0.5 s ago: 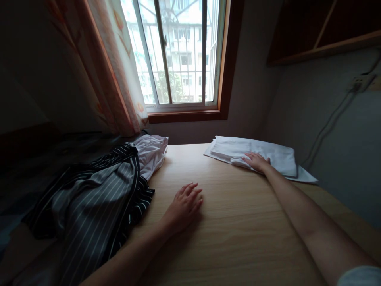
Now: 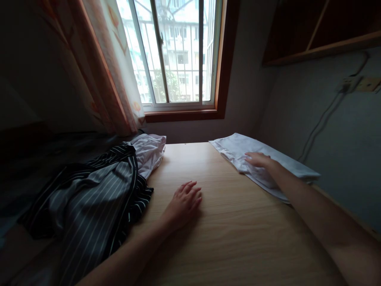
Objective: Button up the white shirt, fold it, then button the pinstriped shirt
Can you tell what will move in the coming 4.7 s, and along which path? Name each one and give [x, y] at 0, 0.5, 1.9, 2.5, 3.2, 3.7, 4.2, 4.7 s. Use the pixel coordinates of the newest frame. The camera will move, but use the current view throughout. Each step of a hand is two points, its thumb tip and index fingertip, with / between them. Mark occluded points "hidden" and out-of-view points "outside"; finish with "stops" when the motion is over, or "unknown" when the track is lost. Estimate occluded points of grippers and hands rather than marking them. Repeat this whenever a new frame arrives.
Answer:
folded white shirt: [260, 158] [266, 161] [268, 162] stops
black pinstriped shirt: [95, 204] [95, 204] [95, 204] [95, 204] [87, 207] [93, 205] [123, 220] [146, 224]
left hand: [200, 199]/[201, 191] [199, 199]/[202, 191] [199, 200]/[202, 192] [198, 200]/[200, 188] [131, 175]/[130, 179] [172, 178]/[174, 181] [229, 235]/[231, 236] outside

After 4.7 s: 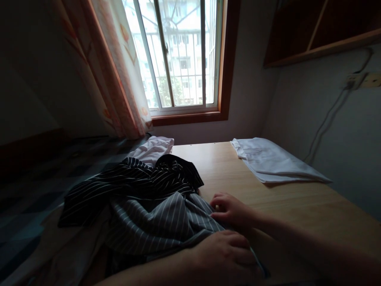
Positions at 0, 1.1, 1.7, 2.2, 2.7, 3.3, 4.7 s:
black pinstriped shirt: [160, 213] [191, 202] [200, 213] [200, 213] [200, 213] [202, 213] [248, 237]
left hand: [254, 277]/[256, 273] [164, 166]/[163, 167] [172, 173]/[166, 183] [179, 184]/[179, 174] [166, 174]/[173, 172] [184, 182]/[180, 175] [203, 194]/[202, 201]

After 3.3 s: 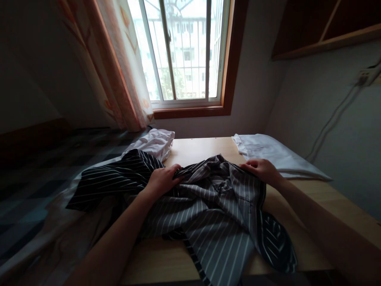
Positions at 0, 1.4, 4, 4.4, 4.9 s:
black pinstriped shirt: [199, 205] [242, 229] [215, 226] [214, 220] [215, 215]
left hand: [183, 175]/[179, 168] [201, 187]/[199, 193] [207, 163]/[204, 158] [202, 158]/[200, 159] [198, 158]/[198, 162]
right hand: [240, 166]/[245, 172] [264, 154]/[259, 152] [209, 164]/[204, 160] [209, 160]/[204, 152] [212, 166]/[213, 166]

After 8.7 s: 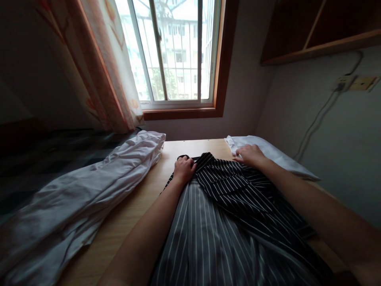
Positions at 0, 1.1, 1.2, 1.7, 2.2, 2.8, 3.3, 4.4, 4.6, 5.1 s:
black pinstriped shirt: [219, 214] [213, 217] [213, 217] [214, 217] [211, 218] [207, 217] [207, 219] [204, 219] stops
left hand: [196, 164]/[193, 165] [198, 165]/[195, 165] [198, 165]/[195, 165] [188, 160]/[189, 157] [194, 157]/[195, 153] [185, 164]/[184, 165] [176, 183]/[168, 186] [164, 171]/[162, 166] [175, 179]/[172, 178] [162, 237]/[165, 240]
right hand: [235, 158]/[238, 157] [205, 153]/[210, 157] [205, 153]/[207, 155] [201, 167]/[199, 167] [203, 163]/[201, 167] [202, 161]/[203, 166] [201, 161]/[205, 168] [203, 165]/[205, 170] stops

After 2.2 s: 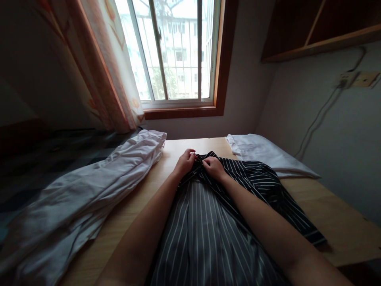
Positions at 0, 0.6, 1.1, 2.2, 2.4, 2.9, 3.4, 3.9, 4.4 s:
black pinstriped shirt: [211, 214] [208, 214] [207, 216] [204, 216] [205, 216] [205, 218] [213, 216] [206, 218] [204, 217]
left hand: [195, 156]/[195, 152] [186, 163]/[185, 164] [177, 181]/[169, 184] [165, 169]/[163, 164] [176, 177]/[173, 175] [164, 233]/[166, 235] [213, 230]/[196, 252] [190, 174]/[185, 175] [187, 181]/[183, 169]

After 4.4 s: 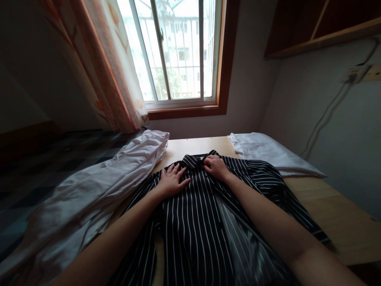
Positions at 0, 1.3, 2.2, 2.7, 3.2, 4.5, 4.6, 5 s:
left hand: [190, 179]/[185, 168] [190, 160]/[189, 157] [195, 166]/[192, 157] [194, 164]/[199, 159] [197, 166]/[199, 159] [195, 168]/[199, 162] stops
right hand: [203, 166]/[205, 166] [206, 166]/[203, 164] [206, 165]/[199, 159] [205, 161]/[204, 161] [215, 157]/[213, 157] [200, 170]/[201, 166] [201, 170]/[201, 166] [203, 166]/[202, 166]

